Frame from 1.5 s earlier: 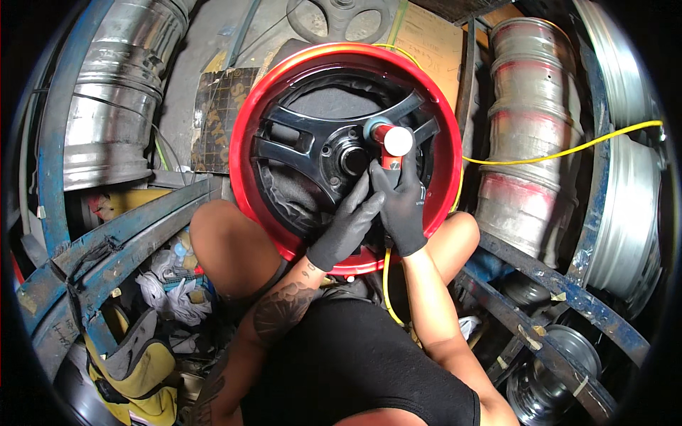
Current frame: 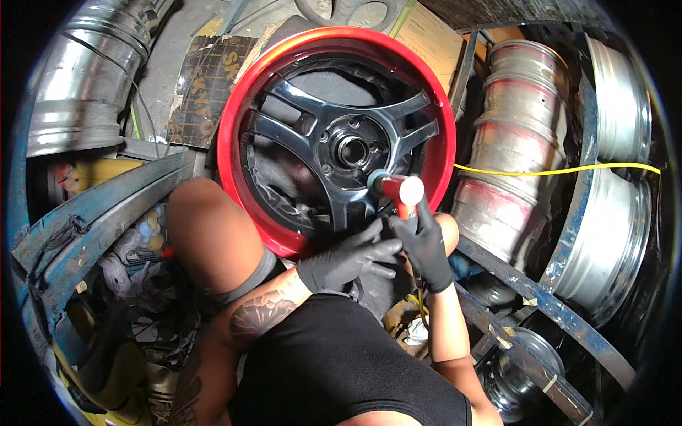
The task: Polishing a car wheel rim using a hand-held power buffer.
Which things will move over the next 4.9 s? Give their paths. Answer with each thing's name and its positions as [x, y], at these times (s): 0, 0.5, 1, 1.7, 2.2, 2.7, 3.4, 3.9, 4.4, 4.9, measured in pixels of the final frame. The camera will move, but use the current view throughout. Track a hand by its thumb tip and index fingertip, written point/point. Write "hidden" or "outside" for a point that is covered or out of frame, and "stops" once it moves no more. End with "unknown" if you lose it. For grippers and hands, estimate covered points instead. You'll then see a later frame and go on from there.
red pneumatic power buffer: [403, 194] [362, 191] [386, 194] [352, 253] [389, 217] [389, 212] [448, 141] [392, 141] [413, 153] [411, 135]
left hand: [394, 241]/[394, 215] [378, 243]/[374, 220] [389, 238]/[386, 220] [371, 291]/[373, 282] [397, 262]/[396, 233] [393, 259]/[390, 245] [442, 179]/[439, 165] [390, 176]/[397, 164] [411, 190]/[408, 176] [410, 169]/[407, 164]
right hand: [391, 222]/[406, 186] [351, 222]/[365, 180] [374, 215]/[392, 179] [351, 283]/[367, 233] [376, 242]/[394, 210] [375, 238]/[399, 197] [426, 158]/[447, 136] [381, 164]/[411, 122] [394, 174]/[424, 139] [394, 155]/[423, 118]

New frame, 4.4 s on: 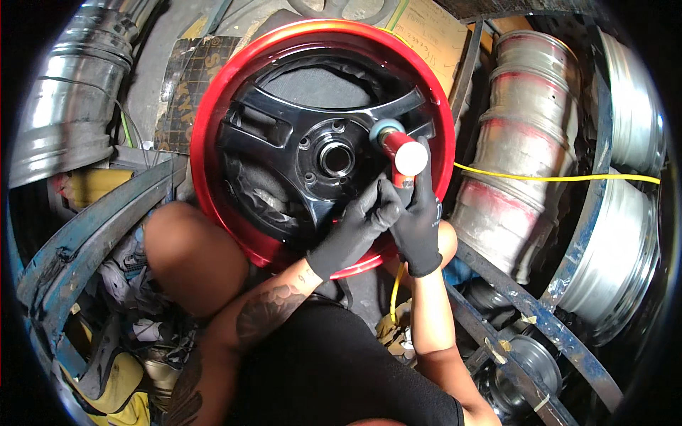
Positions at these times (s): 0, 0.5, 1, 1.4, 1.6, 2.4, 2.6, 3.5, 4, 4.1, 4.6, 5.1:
red pneumatic power buffer: [404, 160] [402, 140] [421, 113] [299, 148] [331, 138] [280, 96] [343, 118] [271, 146] [331, 182] [330, 181] [324, 138] [331, 200]
left hand: [398, 205]/[399, 184] [397, 181]/[397, 172] [417, 159]/[408, 132] [316, 194]/[310, 163] [333, 188]/[336, 163] [272, 147]/[299, 126] [340, 170]/[347, 148] [269, 201]/[287, 173] [329, 233]/[337, 216] [330, 232]/[336, 218] [323, 188]/[319, 155] [345, 246]/[341, 213]
right hand: [383, 184]/[417, 143] [382, 163]/[416, 119] [399, 140]/[426, 107] [301, 182]/[321, 122] [316, 170]/[342, 118] [266, 138]/[283, 83] [318, 148]/[343, 110] [255, 185]/[276, 124] [312, 211]/[331, 169] [309, 214]/[327, 169] [303, 171]/[334, 120] [315, 233]/[341, 181]

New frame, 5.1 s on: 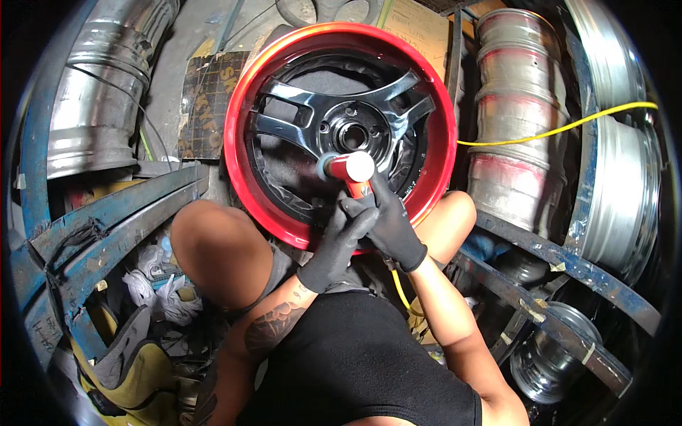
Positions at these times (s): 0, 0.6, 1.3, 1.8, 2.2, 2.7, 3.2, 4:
red pneumatic power buffer: [354, 171] [378, 238] [394, 184] [392, 235] [365, 183] [430, 115] [383, 145] [409, 159]
left hand: [372, 212]/[364, 187] [405, 279]/[403, 262] [406, 222]/[414, 215] [395, 269]/[408, 262] [378, 217]/[385, 206] [435, 145]/[431, 140] [395, 175]/[397, 173] [409, 200]/[408, 182]
right hand: [344, 201]/[360, 153] [373, 268]/[382, 219] [380, 211]/[399, 170] [382, 257]/[407, 217] [371, 214]/[383, 166] [412, 134]/[438, 104] [387, 178]/[407, 131] [390, 177]/[400, 159]

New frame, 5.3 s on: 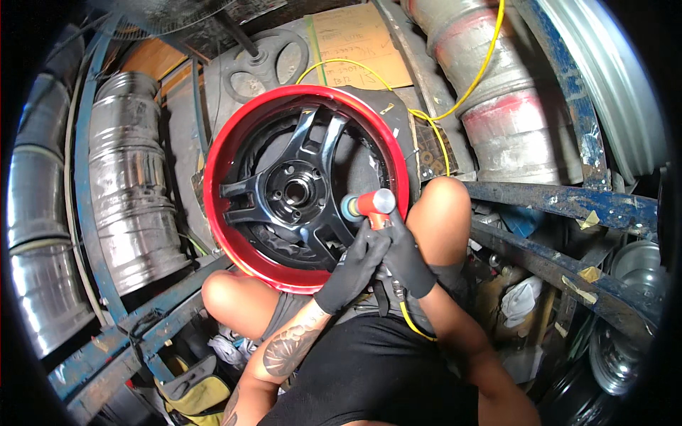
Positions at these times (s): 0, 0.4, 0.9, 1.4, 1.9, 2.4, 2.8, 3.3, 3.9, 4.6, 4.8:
red pneumatic power buffer: [374, 207] [354, 198] [313, 139] [325, 219] [340, 187] [315, 144] [290, 148] [262, 191] [323, 215] [349, 223] [336, 231]
left hand: [386, 240]/[378, 214] [370, 240]/[356, 205] [333, 176]/[336, 154] [350, 262]/[347, 231] [354, 234]/[358, 205] [323, 190]/[336, 164] [310, 187]/[309, 168] [284, 221]/[301, 196] [349, 258]/[340, 228] [375, 267]/[363, 235] [372, 275]/[349, 244]
right hand: [367, 234]/[377, 199] [350, 224]/[354, 195] [316, 162]/[318, 142] [327, 248]/[327, 218] [343, 213]/[342, 178] [321, 170]/[324, 132] [292, 176]/[294, 146] [267, 219]/[257, 183] [322, 245]/[317, 207] [345, 252]/[348, 210] [338, 259]/[337, 219]

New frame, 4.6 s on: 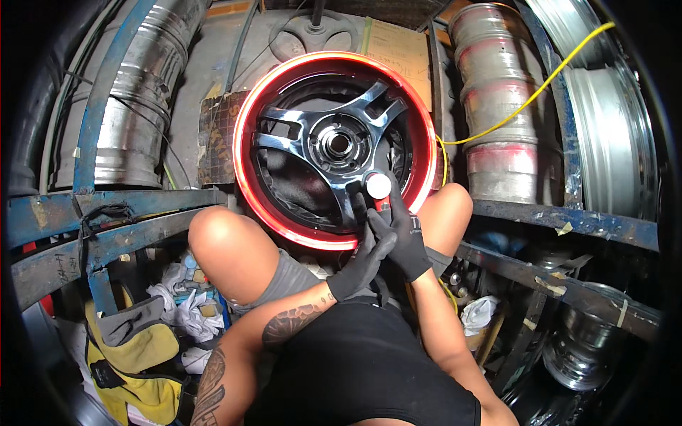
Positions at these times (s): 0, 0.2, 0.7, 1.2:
red pneumatic power buffer: [378, 190] [364, 192] [343, 206] [472, 238]
left hand: [390, 236]/[374, 210] [386, 242]/[364, 212] [365, 261]/[354, 230] [399, 271]/[399, 272]
right hand: [372, 211]/[387, 175] [360, 218]/[367, 182] [346, 237]/[353, 192] [450, 248]/[455, 235]

